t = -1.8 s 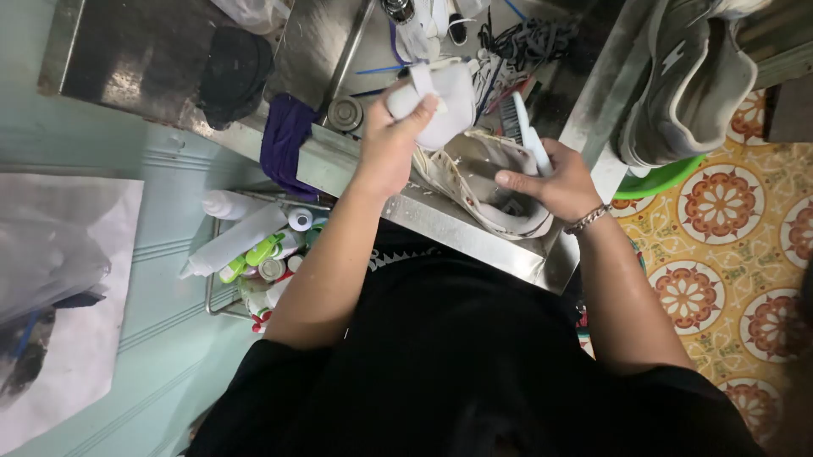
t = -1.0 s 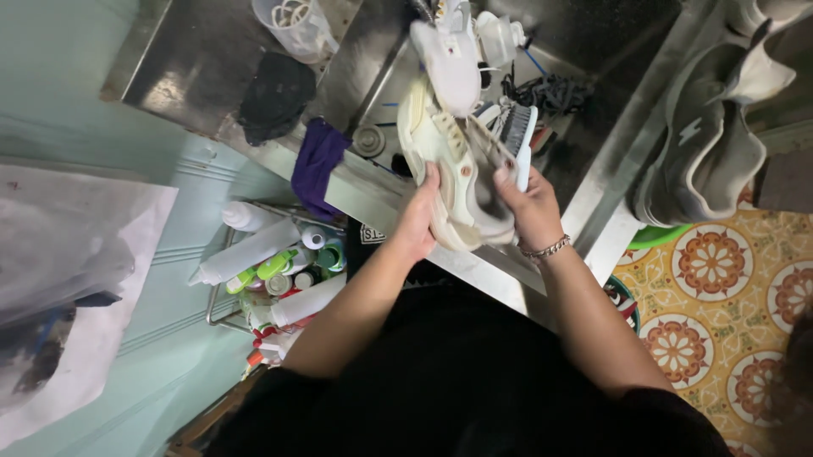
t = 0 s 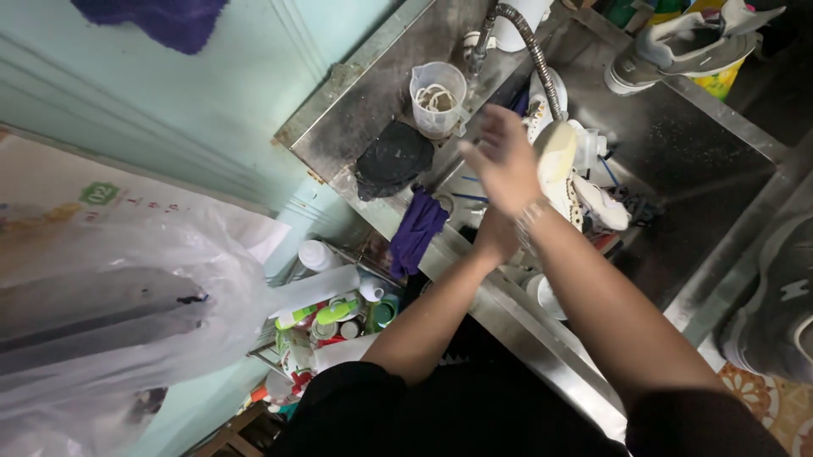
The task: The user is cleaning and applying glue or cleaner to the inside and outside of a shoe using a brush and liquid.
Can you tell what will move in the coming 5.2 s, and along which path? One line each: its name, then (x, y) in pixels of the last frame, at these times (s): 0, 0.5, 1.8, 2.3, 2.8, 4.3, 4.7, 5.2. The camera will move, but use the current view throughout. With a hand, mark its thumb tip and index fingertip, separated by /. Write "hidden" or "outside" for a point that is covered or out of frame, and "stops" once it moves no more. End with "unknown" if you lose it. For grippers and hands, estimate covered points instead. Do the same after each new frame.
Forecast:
white and cream sneaker: (563, 184) (558, 189) (540, 202) (539, 200) (553, 198) (507, 197) (516, 202) (556, 200)
clear plastic measuring cup with laces: (437, 99) (470, 103) (603, 246) (626, 195) (439, 83) (450, 103) stops
long blue paintbrush with orange bristles: (470, 198) (470, 198) (470, 198) (470, 198) (470, 198) (497, 218) (536, 227) (615, 246)
left hand: (539, 214)/(532, 194) (515, 199)/(534, 203) (503, 195)/(530, 198) (500, 196)/(536, 203) (515, 199)/(535, 208) (510, 222)/(530, 229) (511, 204)/(532, 215) (514, 188)/(542, 199)
right hand: (461, 146)/(488, 108) (471, 129)/(498, 143) (602, 283)/(673, 289) (609, 236)/(639, 185) (421, 98)/(453, 96) (502, 232)/(501, 215) (514, 223)/(532, 219) (540, 213)/(555, 203)

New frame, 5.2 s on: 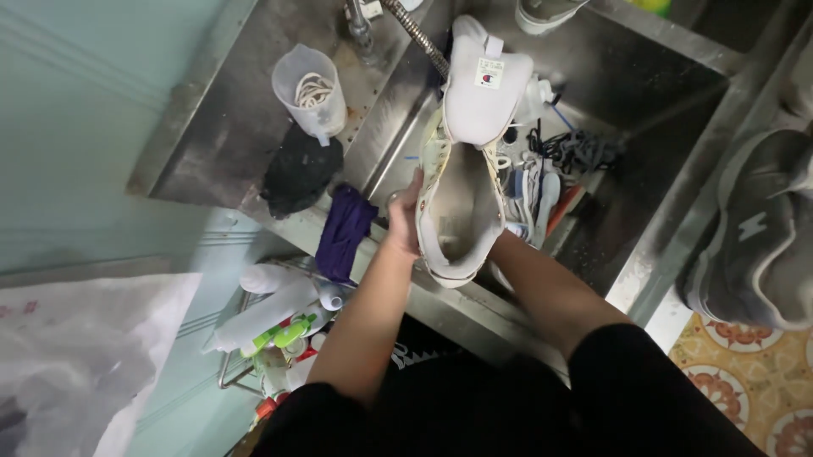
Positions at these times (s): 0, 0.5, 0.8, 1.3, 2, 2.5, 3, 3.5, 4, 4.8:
white and cream sneaker: (464, 171) (478, 172) (481, 183) (483, 182) (492, 196) (491, 196) (492, 182) (495, 188) (505, 200) (498, 192)
long blue paintbrush with orange bristles: (529, 215) (683, 286) (525, 358) (581, 389) (677, 221) (702, 214) (554, 375) (591, 387) (708, 245) (703, 276)
left hand: (413, 170)/(449, 174) (431, 177)/(467, 175) (434, 181)/(477, 185) (440, 180)/(478, 188) (445, 190)/(492, 190) (445, 192)/(491, 188) (442, 182)/(485, 183) (445, 185)/(485, 185) (457, 194)/(494, 191) (449, 188)/(491, 185)
right hand: (475, 177)/(488, 163) (708, 224)/(713, 231) (548, 266)/(558, 270) (599, 272)/(617, 275) (706, 143)/(715, 157) (725, 140)/(735, 153) (573, 260)/(595, 265) (583, 290)/(602, 290) (740, 169)/(750, 177) (725, 201)/(740, 210)

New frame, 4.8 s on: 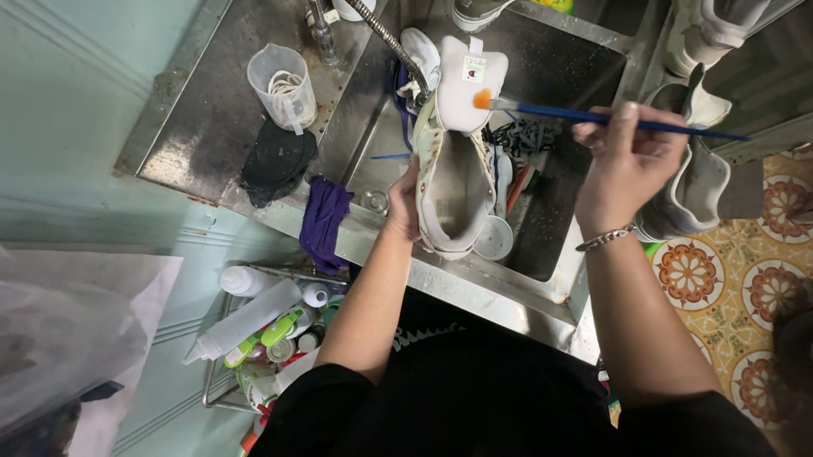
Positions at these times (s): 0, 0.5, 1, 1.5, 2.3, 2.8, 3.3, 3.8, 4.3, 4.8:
white and cream sneaker: (455, 155) (448, 154) (439, 157) (438, 160) (427, 159) (424, 159) (424, 162) (431, 165) (441, 166) (441, 165)
long blue paintbrush with orange bristles: (607, 119) (598, 158) (547, 212) (550, 202) (599, 192) (563, 209) (570, 212) (536, 208) (540, 191) (557, 197)
left hand: (412, 158)/(448, 151) (404, 159)/(439, 157) (398, 166)/(422, 159) (404, 167)/(426, 159) (392, 170)/(411, 157) (382, 169)/(403, 149) (383, 169)/(406, 153) (387, 163)/(416, 153) (397, 160)/(429, 164) (396, 162)/(428, 161)
right hand: (627, 108)/(640, 115) (607, 151)/(619, 155) (525, 208)/(538, 208) (546, 192)/(560, 193) (611, 181)/(619, 189) (586, 192)/(592, 196) (595, 195)/(600, 204) (520, 200)/(534, 198) (568, 181)/(572, 184) (579, 189)/(587, 191)

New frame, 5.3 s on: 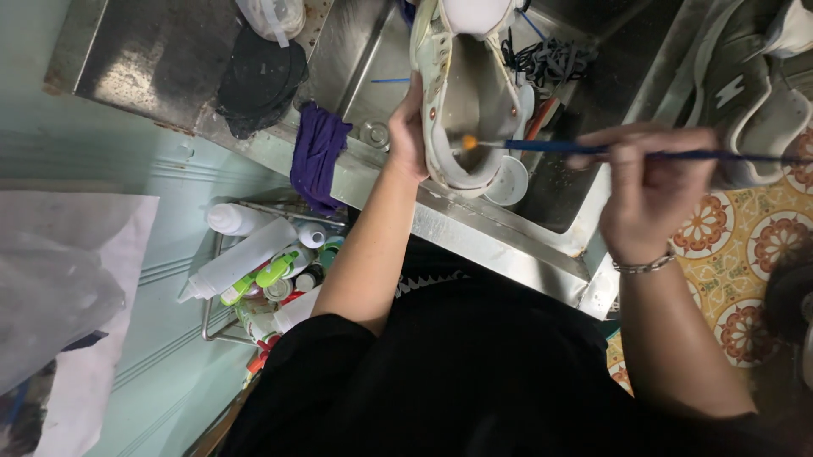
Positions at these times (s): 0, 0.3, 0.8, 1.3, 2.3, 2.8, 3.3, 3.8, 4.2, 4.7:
white and cream sneaker: (466, 86) (469, 97) (458, 98) (453, 97) (485, 72) (471, 79) (484, 81) (463, 60) (472, 62) (473, 68)
long blue paintbrush with orange bristles: (629, 151) (591, 169) (551, 139) (585, 158) (665, 45) outside (592, 153) (779, 81) (683, 94) (696, 99)
left hand: (411, 72)/(452, 70) (415, 81)/(456, 80) (422, 87)/(458, 85) (415, 90)/(448, 80) (434, 68)/(482, 67) (423, 66)/(469, 65) (427, 70)/(469, 61) (423, 87)/(444, 67) (458, 110)/(459, 72) (466, 119)/(464, 70)
right hand: (640, 130)/(663, 127) (557, 166)/(577, 160) (536, 132)/(553, 131) (587, 149)/(610, 147) outside (501, 23)/outside (560, 125)/(583, 77) outside (635, 86)/(666, 87) (631, 98)/(669, 98)

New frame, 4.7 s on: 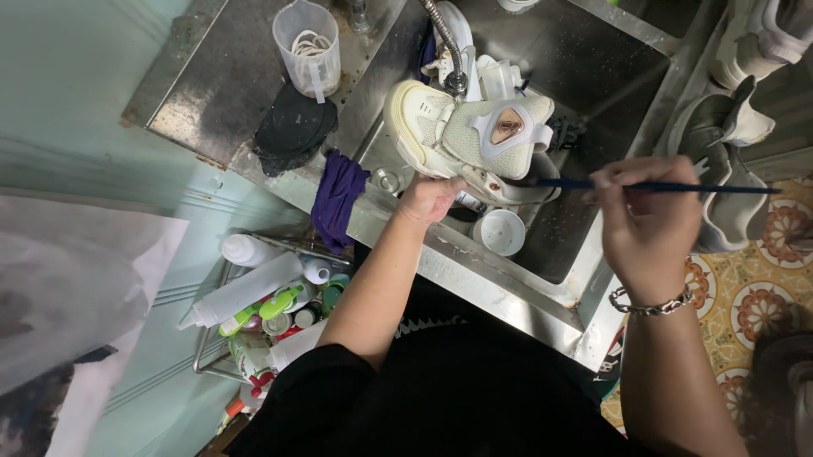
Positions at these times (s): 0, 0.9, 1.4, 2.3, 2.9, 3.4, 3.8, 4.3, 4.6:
long blue paintbrush with orange bristles: (648, 187) (625, 174) (532, 200) (598, 210) (607, 196) (658, 199) (652, 198) (654, 201) (651, 195)
right hand: (597, 180)/(626, 183) (669, 171)/(680, 182) (519, 189)/(542, 195) (592, 193)/(620, 204) (575, 178)/(594, 188) (643, 181)/(668, 192) (685, 195)/(708, 210) (688, 194)/(705, 210) (625, 178)/(645, 190)

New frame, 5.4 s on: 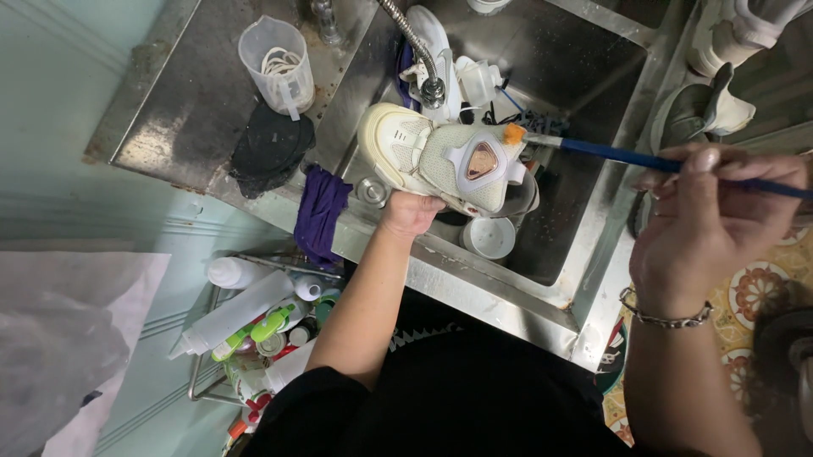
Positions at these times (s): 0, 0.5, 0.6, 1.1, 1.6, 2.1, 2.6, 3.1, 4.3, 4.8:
long blue paintbrush with orange bristles: (661, 164) (633, 152) (625, 132) (562, 117) (554, 141) (632, 174) (553, 255) (588, 234) (610, 165) (627, 171)
left hand: (438, 201)/(444, 155) (438, 204)/(444, 160) (440, 207)/(444, 161) (443, 206)/(448, 164) (443, 207)/(445, 163) (414, 174)/(427, 155) (403, 159)/(438, 151) (406, 156)/(447, 152) stops
right hand: (709, 163)/(736, 171) (700, 168)/(712, 171) (684, 145)/(687, 148) (567, 118)/(588, 116) (543, 136)/(583, 132) (687, 163)/(693, 178) (523, 248)/(540, 254) (563, 228)/(584, 231) (625, 156)/(643, 169) (643, 160)/(657, 174)

